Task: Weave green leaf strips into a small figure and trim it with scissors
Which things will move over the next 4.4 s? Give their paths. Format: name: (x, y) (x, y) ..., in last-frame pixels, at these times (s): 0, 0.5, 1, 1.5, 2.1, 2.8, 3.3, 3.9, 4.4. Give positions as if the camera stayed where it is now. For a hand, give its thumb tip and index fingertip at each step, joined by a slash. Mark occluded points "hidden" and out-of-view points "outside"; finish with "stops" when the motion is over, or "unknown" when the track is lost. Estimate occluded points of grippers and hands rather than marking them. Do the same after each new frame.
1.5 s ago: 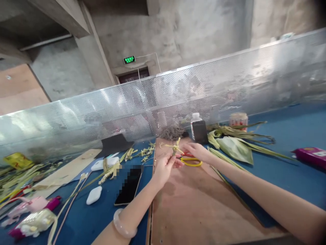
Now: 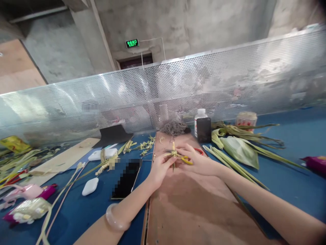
small woven green leaf figure: (174, 154) (172, 152) (164, 148) (159, 145) (162, 148) (163, 149) (163, 151) (183, 173) outside
scissors with yellow and red handles: (182, 158) (183, 154) (184, 151) (184, 157) (183, 158) (183, 159) (183, 159) hidden hidden
left hand: (177, 157)/(180, 156) (172, 153)/(177, 155) (164, 149)/(169, 154) (159, 146)/(164, 149) (163, 150)/(166, 155) (164, 151)/(166, 158) (163, 151)/(167, 155) (183, 170)/(186, 179) outside

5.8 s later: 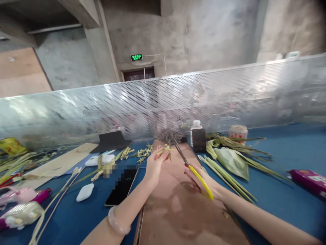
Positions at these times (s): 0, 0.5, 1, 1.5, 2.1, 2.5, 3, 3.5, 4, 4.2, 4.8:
small woven green leaf figure: (166, 149) (173, 156) (173, 156) (172, 154) (172, 154) (174, 155) (173, 156) (172, 158) stops
scissors with yellow and red handles: (190, 167) (192, 172) (192, 174) (192, 175) (194, 171) (194, 170) (193, 171) (196, 168) (194, 169) stops
left hand: (168, 152)/(167, 147) (175, 158)/(174, 152) (175, 159)/(173, 154) (173, 157)/(172, 152) (173, 156)/(173, 154) (174, 158)/(173, 155) (171, 157)/(171, 156) (172, 158)/(171, 156) stops
right hand: (184, 171)/(188, 175) (186, 176)/(189, 180) (186, 176)/(191, 183) (186, 176)/(193, 186) (188, 173)/(194, 183) (189, 173)/(193, 181) (188, 174)/(192, 181) (193, 174)/(197, 166) stops

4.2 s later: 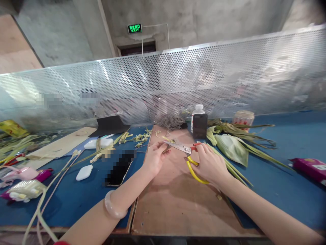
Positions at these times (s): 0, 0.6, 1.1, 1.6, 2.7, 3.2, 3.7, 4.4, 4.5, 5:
small woven green leaf figure: (170, 143) (170, 144) (169, 144) (172, 144) (180, 152) (163, 137) (168, 138) (172, 142) (172, 142) (170, 140)
scissors with yellow and red handles: (191, 154) (190, 155) (190, 154) (203, 148) (196, 152) (191, 156) (186, 160) stops
left hand: (170, 144)/(168, 143) (170, 144)/(168, 144) (171, 144)/(169, 143) (171, 144)/(172, 145) (181, 154)/(181, 150) (164, 138)/(164, 138) (166, 141)/(165, 135) (171, 144)/(171, 138) (171, 143)/(171, 138) (169, 142)/(168, 140)
right hand: (189, 158)/(194, 150) (188, 159)/(193, 151) (188, 158)/(194, 152) (195, 150)/(197, 150) (188, 155)/(189, 158) (185, 156)/(186, 165) (182, 160)/(185, 170) (181, 161)/(185, 170) stops

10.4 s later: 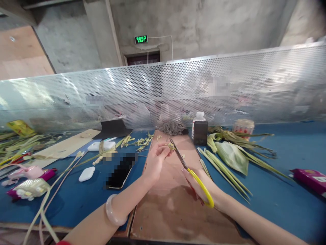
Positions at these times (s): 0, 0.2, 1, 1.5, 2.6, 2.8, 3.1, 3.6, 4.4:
small woven green leaf figure: (171, 146) (170, 147) (171, 147) (171, 147) (172, 148) (172, 148) (172, 148) (172, 148) (185, 161)
scissors with yellow and red handles: (187, 169) (187, 169) (188, 169) (188, 170) (187, 170) (186, 170) (186, 170) (190, 164) (197, 159)
left hand: (170, 148)/(169, 145) (170, 148)/(169, 145) (170, 148)/(170, 145) (170, 148)/(169, 144) (171, 149)/(170, 146) (170, 149)/(169, 146) (170, 150)/(169, 147) (172, 151)/(170, 142) (184, 162)/(188, 156)
right hand: (181, 169)/(187, 181) (182, 169)/(187, 181) (183, 171)/(187, 181) (183, 173)/(188, 181) (182, 172)/(185, 179) (182, 172)/(185, 179) (182, 171)/(186, 180) (184, 165)/(187, 176) (188, 159)/(189, 165)

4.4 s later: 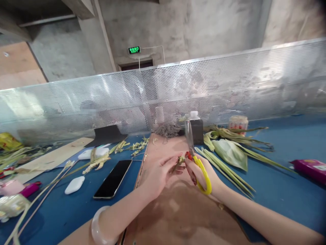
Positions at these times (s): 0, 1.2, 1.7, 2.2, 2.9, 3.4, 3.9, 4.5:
small woven green leaf figure: (181, 160) (179, 158) (179, 160) (168, 149) stops
scissors with yellow and red handles: (194, 157) hidden (190, 159) (189, 160) (186, 166) stops
left hand: (179, 161)/(183, 155) (177, 161)/(177, 153) (179, 161)/(180, 160) (167, 151)/(166, 148) stops

